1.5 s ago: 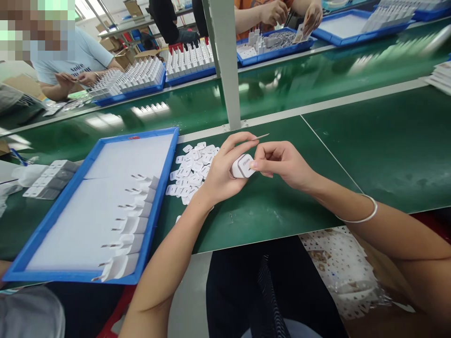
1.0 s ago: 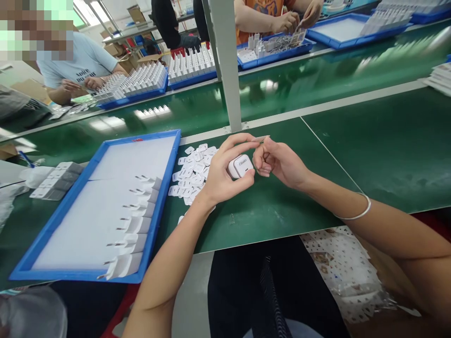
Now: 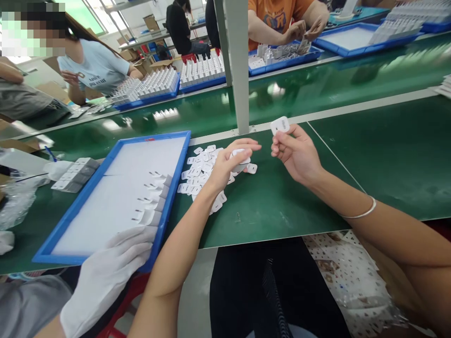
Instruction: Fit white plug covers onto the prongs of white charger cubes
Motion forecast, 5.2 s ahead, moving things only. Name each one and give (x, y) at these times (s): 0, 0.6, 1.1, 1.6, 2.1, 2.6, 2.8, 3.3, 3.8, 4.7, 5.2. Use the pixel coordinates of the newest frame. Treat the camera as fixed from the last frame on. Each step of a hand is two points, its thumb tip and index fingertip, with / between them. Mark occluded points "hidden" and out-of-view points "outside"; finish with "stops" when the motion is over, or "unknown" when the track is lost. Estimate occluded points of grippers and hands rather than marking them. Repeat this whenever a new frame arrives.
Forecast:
white charger cube: (240, 158) hidden hidden hidden hidden hidden (157, 197) stops
white square plug cover: (280, 126) (273, 140) (272, 139) (269, 143) (267, 143) (265, 144) (266, 144) (264, 145) (258, 153) (257, 172) (257, 172)
left hand: (249, 152)/(260, 150) (194, 146)/(188, 144) (188, 162)/(177, 173) (175, 173)/(171, 172) (166, 186)/(166, 184) (185, 172)/(178, 174) (182, 168)/(179, 167) (189, 159)/(183, 155) (223, 211)/(216, 193) (197, 224)/(196, 209) (201, 223)/(200, 206)
right hand: (275, 133)/(287, 138) (266, 145)/(278, 148) (265, 142)/(278, 147) (260, 147)/(273, 150) (263, 150)/(271, 151) (262, 150)/(271, 152) (262, 150)/(271, 152) (260, 152)/(271, 152) (255, 160)/(264, 160) (230, 213)/(226, 195) (219, 208)/(219, 199)

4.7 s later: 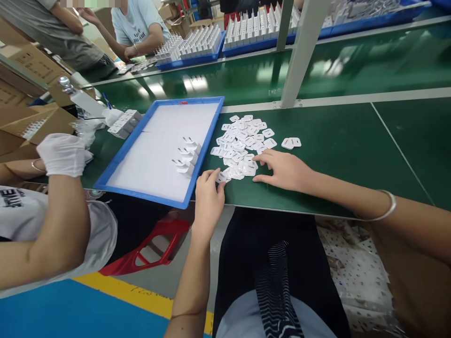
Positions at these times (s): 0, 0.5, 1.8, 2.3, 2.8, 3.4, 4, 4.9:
bunch of white plug covers: (234, 173) (235, 171) (233, 173) (241, 178) (233, 174) (231, 176) (234, 174) (248, 145)
left hand: (221, 181)/(222, 169) (225, 181)/(227, 166) (236, 181)/(234, 168) (241, 185)/(241, 171) (240, 183)/(232, 159) (229, 182)/(229, 170) (233, 179)/(233, 169) (251, 150)/(253, 132)
right hand: (254, 179)/(252, 163) (244, 173)/(245, 165) (237, 176)/(237, 175) (237, 181)/(240, 178) (237, 178)/(235, 171) (238, 176)/(235, 174) (239, 177)/(236, 175) (250, 139)/(252, 141)

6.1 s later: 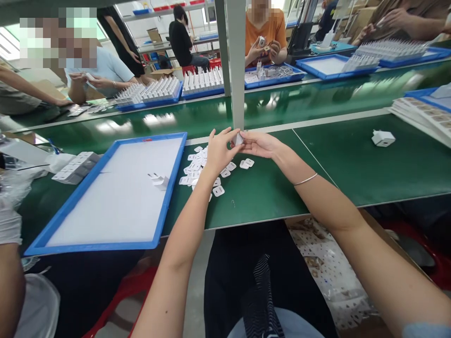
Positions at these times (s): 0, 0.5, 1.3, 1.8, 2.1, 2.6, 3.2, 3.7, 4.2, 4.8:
pair of white charger cubes: (383, 139) (383, 139) (383, 139) (380, 132) (384, 134) (296, 120) (214, 130) (194, 126) (230, 135) (253, 142)
white square plug cover: hidden hidden hidden hidden hidden hidden hidden (230, 157) (258, 135) (266, 139)
left hand: (239, 144)/(242, 132) (240, 144)/(232, 127) (225, 130)/(223, 122) (225, 131)/(226, 126) (227, 133)/(227, 127) (254, 153)/(254, 126) (225, 134)/(217, 125) (211, 124)/(199, 123) (247, 146)/(240, 129) (263, 154)/(261, 138)
right hand: (239, 133)/(234, 136) (240, 148)/(242, 147) (324, 114)/(336, 106) (371, 133)/(400, 123) (372, 131)/(389, 132) (288, 133)/(298, 105) (229, 133)/(228, 123) (232, 163)/(228, 156) (256, 136)/(260, 134) (266, 138)/(264, 134)

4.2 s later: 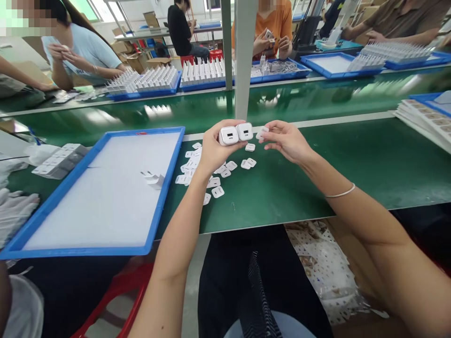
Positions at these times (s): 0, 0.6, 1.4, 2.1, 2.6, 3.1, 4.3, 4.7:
pair of white charger cubes: (236, 133) (261, 142) (266, 144) (265, 144) (264, 145) hidden (229, 127) (251, 139)
white square plug cover: (262, 133) (273, 139) (272, 143) (271, 145) (269, 146) hidden (236, 121) (257, 139)
white square plug cover: hidden hidden hidden hidden hidden hidden (249, 140) (272, 137)
left hand: (252, 145)/(244, 127) (269, 156)/(267, 137) (275, 157)/(271, 139) stops
right hand: (260, 135)/(264, 132) (274, 138)/(271, 134) (272, 143)/(272, 140) (270, 146)/(271, 142) (268, 147)/(271, 139) (249, 155)/(250, 154) (246, 141)/(245, 139) (271, 138)/(271, 132)

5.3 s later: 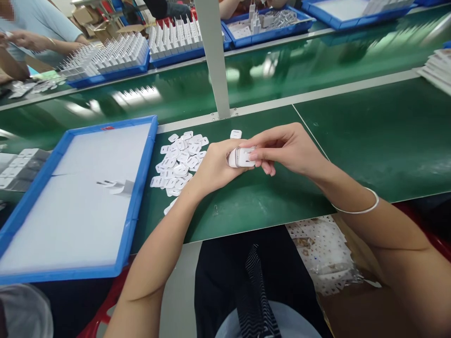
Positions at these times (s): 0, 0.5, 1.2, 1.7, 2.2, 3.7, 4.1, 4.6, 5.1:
pair of white charger cubes: (239, 158) (239, 160) (242, 164) (248, 155) (247, 156) (241, 157) (241, 159) stops
left hand: (258, 165)/(257, 162) (255, 164)/(258, 162) (256, 169)/(256, 170) (262, 169)/(261, 145) (260, 161)/(261, 137) (255, 157)/(259, 145) (259, 157)/(261, 148) stops
right hand: (247, 157)/(241, 151) (245, 163)/(244, 150) (244, 170)/(254, 151) (257, 159)/(267, 143) (248, 163)/(249, 152) (249, 165)/(255, 152) (246, 164)/(256, 155) (248, 163)/(260, 159) (244, 165)/(259, 156)

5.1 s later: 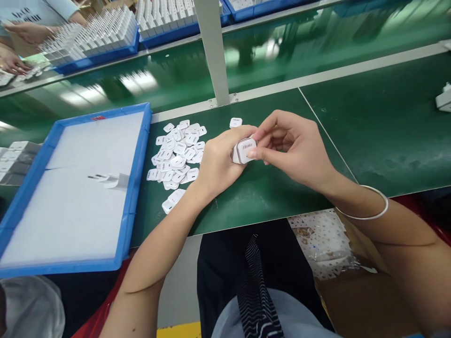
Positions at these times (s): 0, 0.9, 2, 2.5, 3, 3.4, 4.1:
pair of white charger cubes: (241, 152) (248, 154) (248, 153) (200, 179) (143, 210) (87, 241) (87, 241)
white charger cube: (445, 100) (445, 100) (445, 100) (445, 100) outside (180, 134) (156, 144)
white square plug cover: (235, 122) (235, 122) (235, 122) (235, 122) (235, 122) (231, 127) (224, 136)
left hand: (261, 148)/(263, 138) (263, 154)/(270, 138) (246, 156)/(257, 147) unknown
right hand: (243, 157)/(260, 147) (254, 140)/(265, 128) (249, 147)/(246, 127) (385, 87)/(394, 74) (378, 92)/(390, 81) (200, 132)/(212, 117) (218, 143)/(221, 145)

